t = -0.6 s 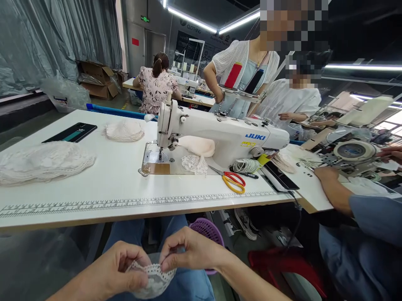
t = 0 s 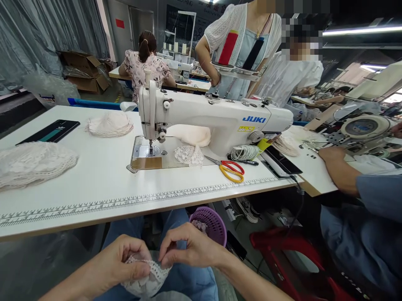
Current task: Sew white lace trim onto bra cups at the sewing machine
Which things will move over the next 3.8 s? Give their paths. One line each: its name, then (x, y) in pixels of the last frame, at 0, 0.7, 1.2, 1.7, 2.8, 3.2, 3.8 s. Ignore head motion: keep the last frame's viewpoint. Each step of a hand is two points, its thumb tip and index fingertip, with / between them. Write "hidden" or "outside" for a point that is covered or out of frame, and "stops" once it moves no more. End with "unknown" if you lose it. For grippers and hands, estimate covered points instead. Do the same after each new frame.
white lace bra cup piece: (147, 278) (155, 275) (159, 269) (160, 261) (161, 265) (159, 266) (165, 276)
left hand: (154, 268)/(150, 273) (166, 263)/(164, 268) (171, 257)/(171, 259) (170, 251)/(169, 261) (171, 256)/(172, 261) (170, 253)/(170, 257) (158, 281)/(156, 281)
right hand: (159, 266)/(161, 263) (169, 254)/(172, 257) (172, 252)/(173, 254) (195, 232)/(194, 241) (172, 251)/(174, 257) (204, 229)/(200, 233) (176, 287)/(171, 272)

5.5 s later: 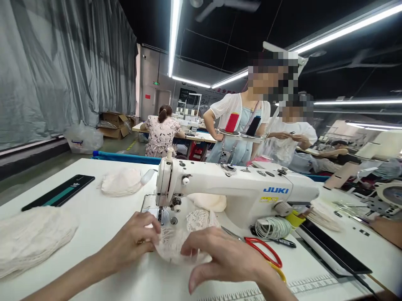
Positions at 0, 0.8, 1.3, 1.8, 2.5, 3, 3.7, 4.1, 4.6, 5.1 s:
white lace bra cup piece: (173, 247) (161, 235) (170, 233) (170, 234) (165, 222) (165, 221) (165, 223) (165, 221) stops
left hand: (157, 241)/(155, 252) (155, 235)/(159, 239) (161, 238)/(162, 224) (163, 230)/(163, 223) (154, 225)/(162, 227) (154, 226)/(160, 226) (151, 226)/(154, 232) (153, 224)/(156, 231) (155, 224)/(157, 233) (155, 223)/(162, 227)
right hand: (182, 272)/(181, 258) (160, 241)/(164, 230) (171, 221)/(169, 221) unknown

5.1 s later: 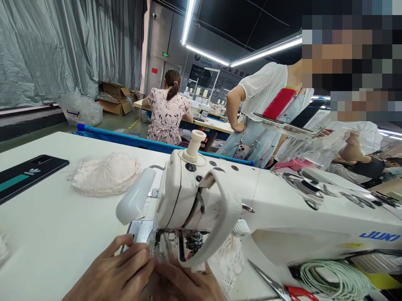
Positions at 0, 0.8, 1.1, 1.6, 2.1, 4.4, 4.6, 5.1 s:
white lace bra cup piece: (163, 253) (164, 246) (165, 241) (166, 258) hidden hidden hidden hidden
left hand: (147, 263)/(158, 264) (145, 264)/(156, 262) (147, 263)/(159, 254) (134, 278)/(157, 262) unknown
right hand: (166, 279)/(156, 264) (165, 275)/(158, 264) outside/(162, 256) (174, 281)/(167, 282) unknown

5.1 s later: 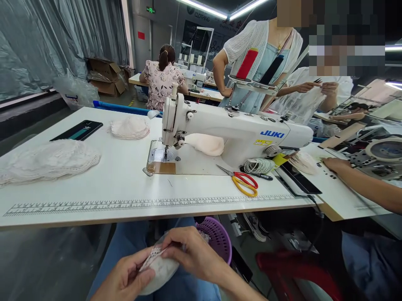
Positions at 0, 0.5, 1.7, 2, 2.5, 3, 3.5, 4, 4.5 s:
white lace bra cup piece: (158, 269) (155, 267) (138, 289) (142, 295) outside outside outside (125, 244) (138, 275)
left hand: (158, 262)/(168, 247) (159, 256)/(165, 261) (144, 293)/(140, 298) (145, 288)/outside (136, 291)/outside (132, 285)/outside (121, 298)/outside (124, 241)/(119, 246) (135, 279)/(127, 285)
right hand: (161, 253)/(161, 254) (161, 247)/(163, 246) (147, 298)/(158, 285) outside/(161, 285) outside/(156, 300) outside/(157, 294) (153, 298)/(149, 297) (124, 263)/(110, 260) (140, 273)/(138, 271)

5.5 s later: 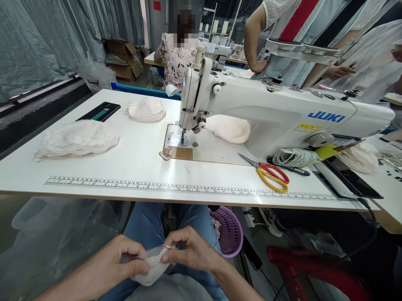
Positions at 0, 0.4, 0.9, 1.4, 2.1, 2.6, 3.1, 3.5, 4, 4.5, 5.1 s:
white lace bra cup piece: (151, 267) (151, 270) (154, 262) (155, 266) (152, 273) (152, 269) (155, 266) (151, 266) (145, 270) (144, 268) (132, 234)
left hand: (151, 261)/(144, 281) (153, 263)/(151, 280) (156, 270)/(150, 278) (153, 270)/(151, 277) (148, 280)/(148, 282) (141, 280)/(150, 284) (154, 272)/(149, 278) (151, 268)/(148, 275) (152, 269)/(142, 277) (148, 267)/(139, 276) (126, 250)/(122, 249)
right hand: (159, 263)/(160, 260) (162, 270)/(162, 262) (160, 264)/(164, 259) (166, 260)/(164, 262) (162, 270)/(167, 263) (166, 266)/(172, 260) (161, 271)/(166, 260) (156, 274)/(163, 262) (153, 277)/(158, 264) (150, 277)/(158, 264) (137, 240)/(144, 232)

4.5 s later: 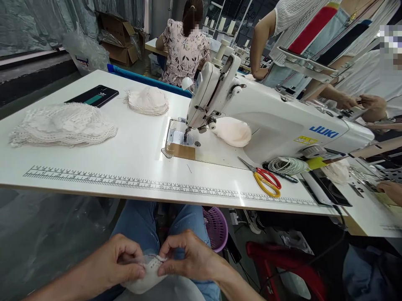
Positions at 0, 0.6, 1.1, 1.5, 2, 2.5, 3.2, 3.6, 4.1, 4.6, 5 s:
white lace bra cup piece: (146, 274) (145, 240) (134, 103) (151, 103) (150, 99) stops
white lace bra cup piece: hidden hidden hidden hidden (46, 114) (46, 114) (46, 114) (46, 114) (52, 118) (52, 118) (60, 67)
left hand: (147, 271)/(136, 279) (125, 254)/(120, 252) (106, 89)/(117, 89) (143, 82)/(141, 80) (77, 133)/(86, 131) (89, 128)/(100, 134) (80, 110)/(71, 122) (69, 107)/(69, 123) (84, 141)/(93, 127) (80, 124)/(98, 127) (40, 40)/(51, 67)
right hand: (153, 284)/(158, 267) (143, 248)/(148, 237) (144, 68)/(146, 79) (165, 89)/(170, 89) (111, 131)/(108, 124) (107, 108)/(107, 116) (104, 133)/(103, 134) (91, 135)/(94, 135) (95, 123)/(99, 127) (94, 113)/(98, 121) (28, 72)/(40, 28)

